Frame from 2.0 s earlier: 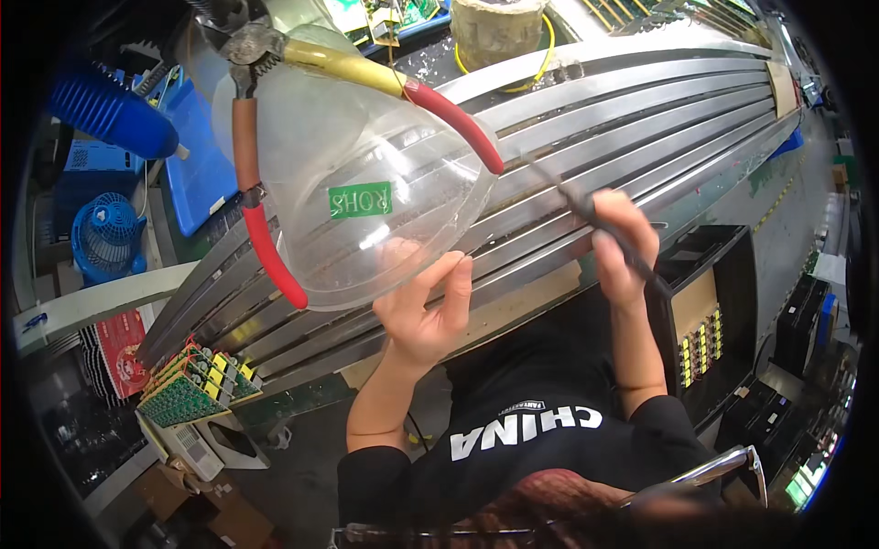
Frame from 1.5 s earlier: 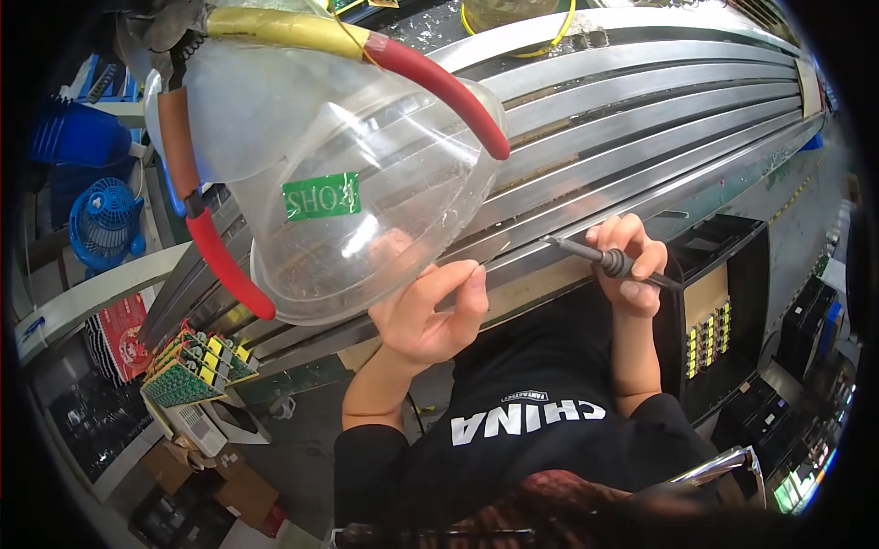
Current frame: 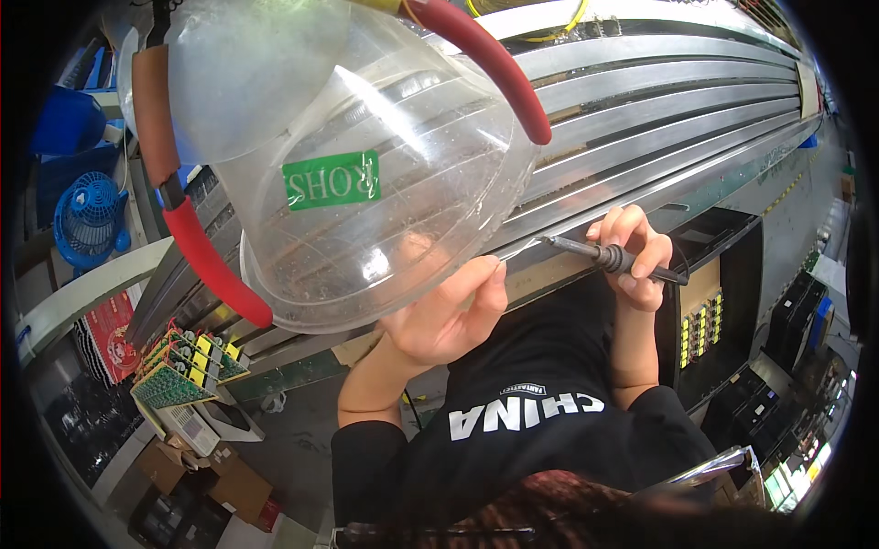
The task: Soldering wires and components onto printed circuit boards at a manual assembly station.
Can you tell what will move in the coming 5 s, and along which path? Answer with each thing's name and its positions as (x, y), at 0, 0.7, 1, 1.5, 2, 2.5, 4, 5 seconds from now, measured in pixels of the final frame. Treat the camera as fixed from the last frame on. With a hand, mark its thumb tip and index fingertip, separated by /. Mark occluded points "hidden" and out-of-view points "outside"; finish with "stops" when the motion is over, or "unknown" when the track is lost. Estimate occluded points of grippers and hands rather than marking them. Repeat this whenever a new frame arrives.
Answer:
black soldering iron: (614, 258) (581, 246) (570, 254) (494, 275) (332, 412) (320, 408) (521, 275) (525, 285)
short piece of solder wire: (516, 251) (569, 325) (523, 368) (443, 429) (377, 470) (366, 471) hidden (519, 370)
small metal blade: hidden (337, 340) (337, 340) (337, 340) (337, 340) (337, 340) (635, 208) (564, 221)
left hand: (486, 264)/(495, 265) (578, 304)/(568, 297) (579, 302)/(585, 296) (504, 321)/(530, 295) (366, 425)/(375, 403) (353, 424)/(358, 400) (515, 306)/(523, 292) (522, 316)/(519, 295)
right hand: (619, 284)/(635, 280) (575, 286)/(583, 264) (551, 304)/(579, 274) (618, 332)/(618, 324) (400, 348)/(377, 330) (372, 344)/(349, 319) (639, 234)/(642, 213) (580, 231)/(580, 217)

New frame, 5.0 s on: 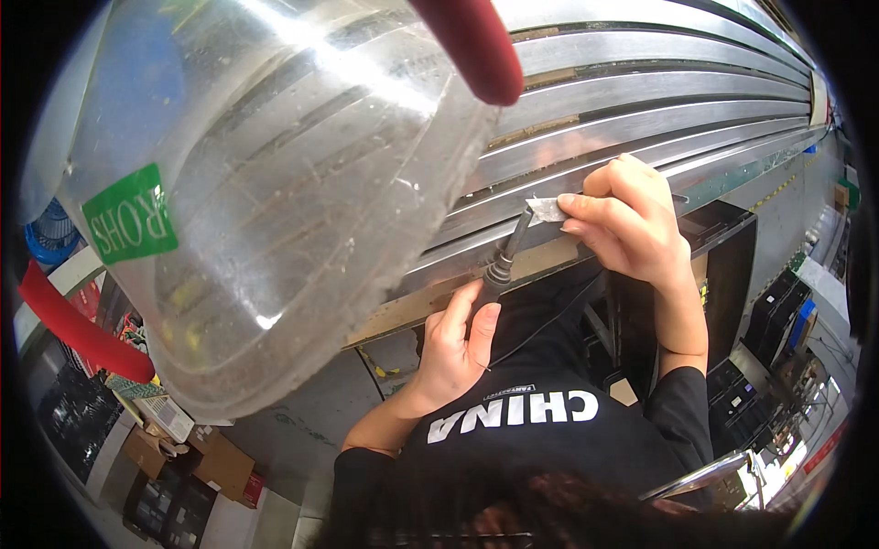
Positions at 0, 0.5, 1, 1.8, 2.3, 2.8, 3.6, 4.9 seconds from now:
small metal blade: (547, 209) (546, 207) (546, 202) (548, 206) (546, 203) (545, 202) (566, 198) (556, 201)
right hand: (565, 218)/(566, 202) (564, 217)/(565, 202) (564, 213)/(566, 199) (562, 216)/(571, 204) (562, 215)/(570, 201) (561, 214)/(568, 200) (581, 217)/(583, 198) (577, 210)/(573, 194)

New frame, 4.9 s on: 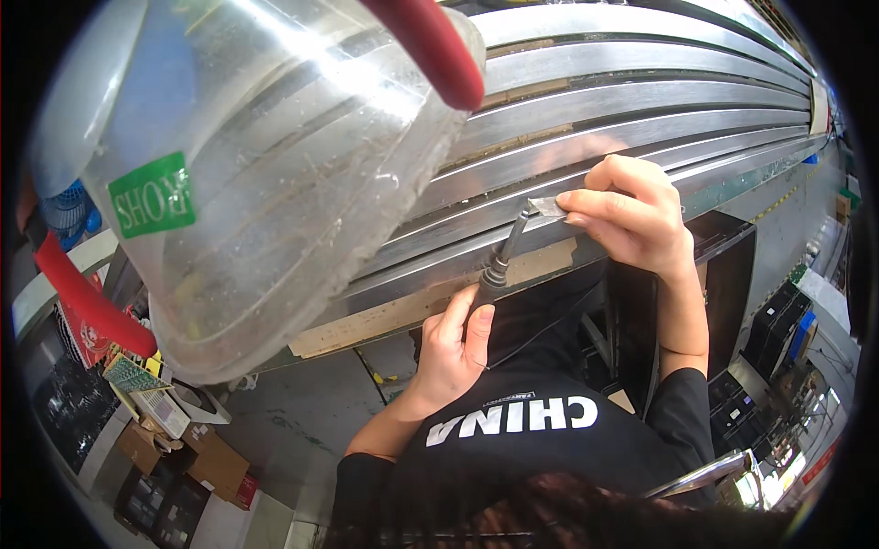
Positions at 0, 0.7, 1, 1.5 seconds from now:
black soldering iron: (493, 277) (476, 272) (466, 262) (471, 265)
small metal blade: (548, 207) (531, 204) stops
left hand: (487, 310)/(488, 286) (472, 308)/(476, 290) (463, 292)/(468, 282) (467, 292)/(474, 284)

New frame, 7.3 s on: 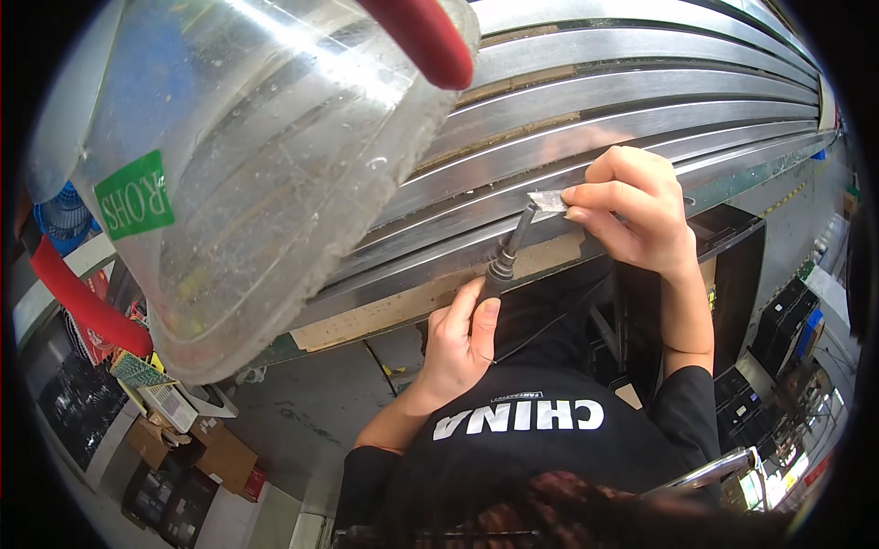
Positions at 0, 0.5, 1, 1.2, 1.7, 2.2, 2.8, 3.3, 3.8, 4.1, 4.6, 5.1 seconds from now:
black soldering iron: hidden (500, 270) (499, 269) (500, 267) (501, 270) (502, 270) (503, 270) (500, 270) (498, 270) (497, 270) (505, 270) (450, 265)
small metal blade: hidden hidden (547, 197) (544, 186) (557, 202) (560, 190) (559, 196) (559, 200) (561, 200) (556, 200) (567, 199) (530, 195)

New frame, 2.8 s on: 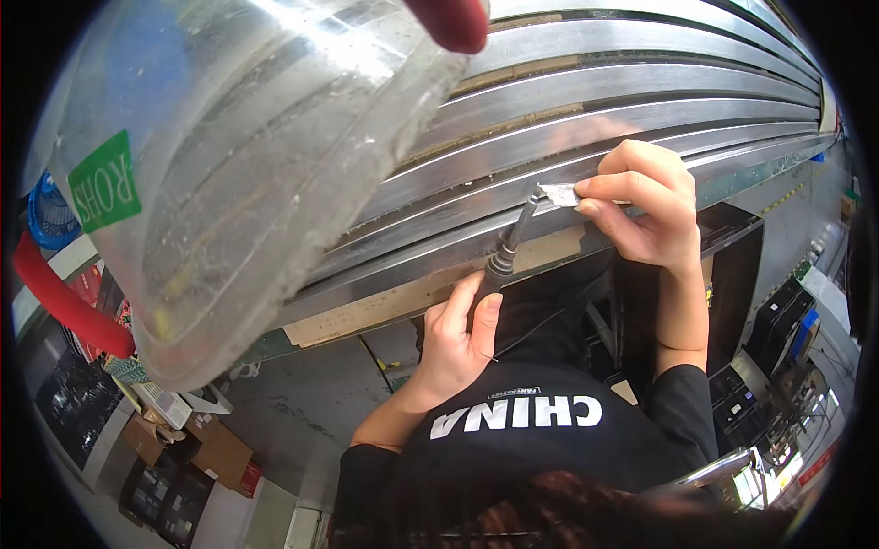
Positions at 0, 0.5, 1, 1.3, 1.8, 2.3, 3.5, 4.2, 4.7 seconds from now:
black soldering iron: (500, 265) (498, 265) (495, 265) (494, 265) (502, 264) (446, 259) (496, 262) (492, 259) (497, 287)
small metal blade: (560, 189) (559, 194) (561, 193) (556, 194) (566, 194) (519, 187) (556, 194) (658, 139) (573, 230)

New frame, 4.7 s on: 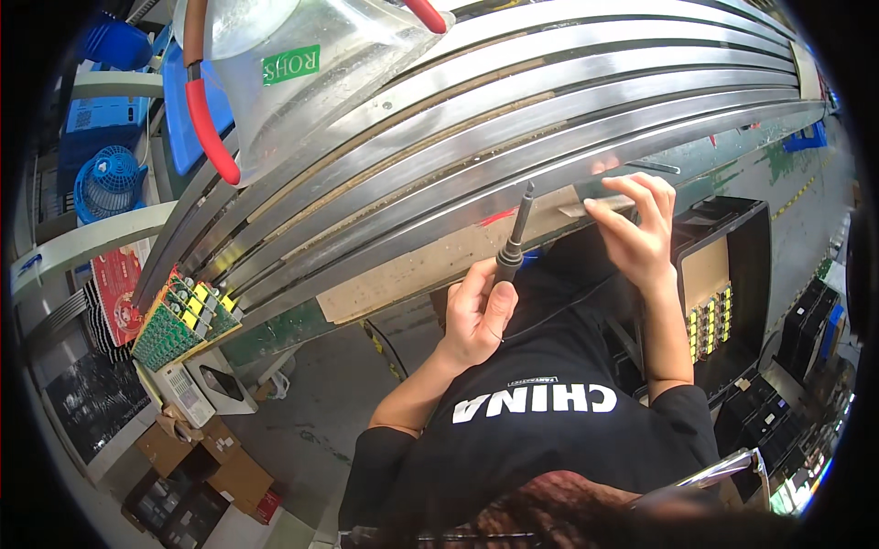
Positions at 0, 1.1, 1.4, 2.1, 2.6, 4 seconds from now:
black soldering iron: (510, 257) (596, 212) (657, 174) (570, 170) stops
left hand: (507, 284)/(513, 263) (614, 269)/(609, 239) (487, 238)/(468, 234) (434, 180)/(431, 172) (436, 176)/(438, 174) (446, 172)/(449, 168)
right hand: (602, 208)/(596, 188) (597, 307)/(614, 247) (676, 229)/(678, 181) (587, 203)/(581, 168) (593, 202)/(587, 165) (595, 202)/(586, 164)

